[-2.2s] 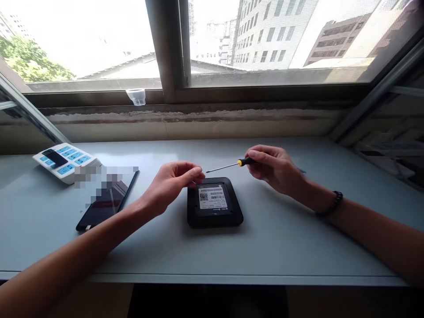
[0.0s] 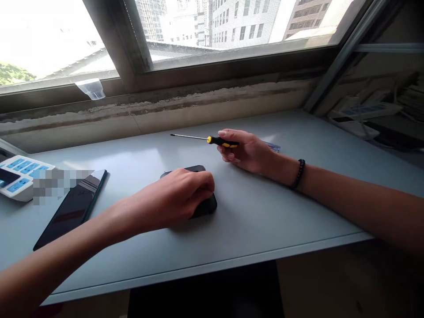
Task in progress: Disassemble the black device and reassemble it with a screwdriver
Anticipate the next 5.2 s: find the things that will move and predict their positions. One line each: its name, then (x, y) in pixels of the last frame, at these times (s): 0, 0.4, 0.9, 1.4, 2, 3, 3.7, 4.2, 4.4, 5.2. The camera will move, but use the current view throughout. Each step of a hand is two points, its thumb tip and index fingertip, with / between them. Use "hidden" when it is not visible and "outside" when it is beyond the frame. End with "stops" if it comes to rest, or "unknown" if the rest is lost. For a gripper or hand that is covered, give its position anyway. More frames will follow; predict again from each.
black and yellow screwdriver: (210, 140) (211, 139) (216, 135) (228, 142) (224, 168) hidden (197, 169) (199, 158) (201, 153) (196, 163)
left hand: (205, 192)/(201, 202) (205, 194)/(203, 204) (201, 190)/(198, 201) (195, 209)/(196, 176) (197, 219)/(193, 172) (197, 219)/(194, 172) stops
right hand: (216, 135)/(223, 142) (217, 134)/(222, 142) (222, 132)/(228, 139) (226, 128)/(240, 135) (213, 140)/(236, 154) unknown

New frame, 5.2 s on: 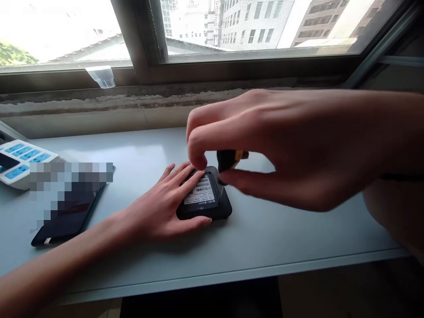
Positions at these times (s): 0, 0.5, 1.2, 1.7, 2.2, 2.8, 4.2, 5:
black and yellow screwdriver: (226, 165) (232, 161) (226, 167) (228, 167) (226, 169) (228, 178) (239, 120) (234, 130)
left hand: (210, 221)/(209, 174) (211, 221)/(209, 176) (211, 222)/(208, 173) (211, 222)/(209, 172) (211, 222)/(210, 174) (211, 220)/(212, 180) (175, 167)/(182, 168) (172, 166)/(174, 170)
right hand: (217, 176)/(227, 178) (215, 171)/(242, 168) (221, 171)/(235, 174) (217, 173)/(231, 175) (217, 174)/(225, 176) (218, 188)/(223, 193) (247, 122)/(239, 127) (241, 134)/(238, 138)

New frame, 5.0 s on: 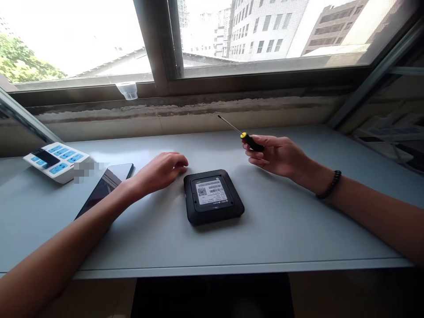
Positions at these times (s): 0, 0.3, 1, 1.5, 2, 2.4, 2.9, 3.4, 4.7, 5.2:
black and yellow screwdriver: (244, 136) (245, 137) (244, 137) (243, 138) (244, 138) (243, 138) (244, 137) (245, 136) (255, 148) (252, 156)
tiny screw: hidden (185, 168) (204, 167) (220, 166) (223, 170) hidden hidden hidden hidden (220, 177)
left hand: (186, 168)/(187, 171) (178, 163)/(184, 169) (180, 167)/(183, 174) (219, 166)/(217, 173) (224, 169)/(221, 174) (222, 169)/(221, 172) (215, 173)/(222, 174) (209, 180)/(225, 179) (216, 223)/(205, 187) (214, 222)/(207, 185)
right hand: (251, 139)/(248, 143) (251, 141)/(248, 145) (251, 141)/(249, 145) (249, 142)/(246, 146) (250, 141)/(245, 144) (250, 141)/(244, 144) (251, 139)/(246, 142) (251, 138)/(246, 141) (257, 132)/(268, 139) (252, 140)/(265, 146)

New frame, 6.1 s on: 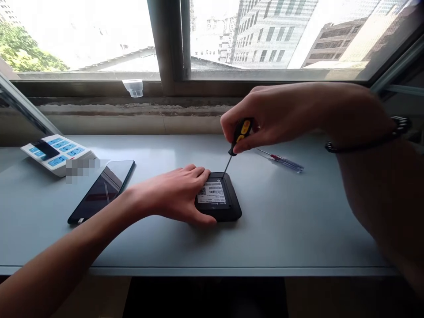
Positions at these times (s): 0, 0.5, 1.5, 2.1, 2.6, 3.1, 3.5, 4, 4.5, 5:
left hand: (215, 222)/(205, 189) (217, 225)/(203, 171) (213, 220)/(203, 174) (215, 220)/(204, 176) stops
right hand: (234, 155)/(239, 148) (229, 155)/(225, 149) (229, 144)/(228, 147) (225, 149)/(227, 151) (226, 143)/(227, 144) (228, 145)/(221, 145) (230, 147)/(221, 150) (221, 144)/(227, 145) (226, 148)/(227, 150) (225, 146)/(226, 147)

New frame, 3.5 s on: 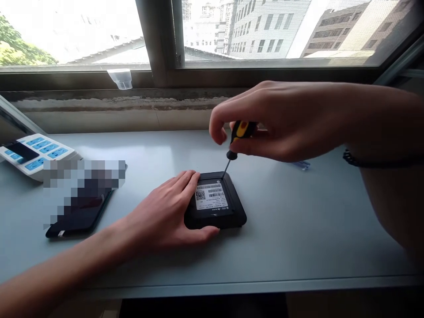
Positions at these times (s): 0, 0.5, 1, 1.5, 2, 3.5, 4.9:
black and yellow screwdriver: (233, 152) (231, 151) (231, 152) (231, 150) (231, 152) (229, 155) (237, 129)
right hand: (231, 145)/(220, 149) (220, 142)/(226, 143) (226, 146)/(227, 148) (224, 144)/(225, 145) (223, 140)/(225, 144) (225, 148)/(224, 147) (243, 120)/(247, 121)

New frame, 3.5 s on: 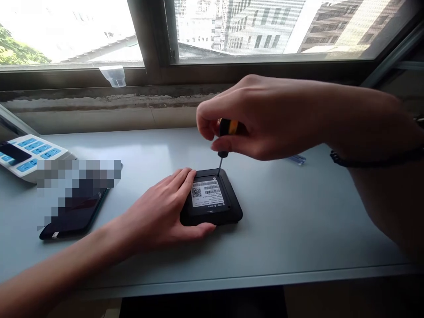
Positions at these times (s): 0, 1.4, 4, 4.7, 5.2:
black and yellow screwdriver: (223, 151) (231, 124) (242, 131) stops
left hand: (212, 226)/(199, 175) (213, 225)/(200, 180) (200, 211)/(211, 198) (195, 231)/(226, 204) (193, 223)/(222, 203)
right hand: (219, 143)/(218, 143) (237, 115)/(241, 116) (247, 127)/(239, 132) unknown

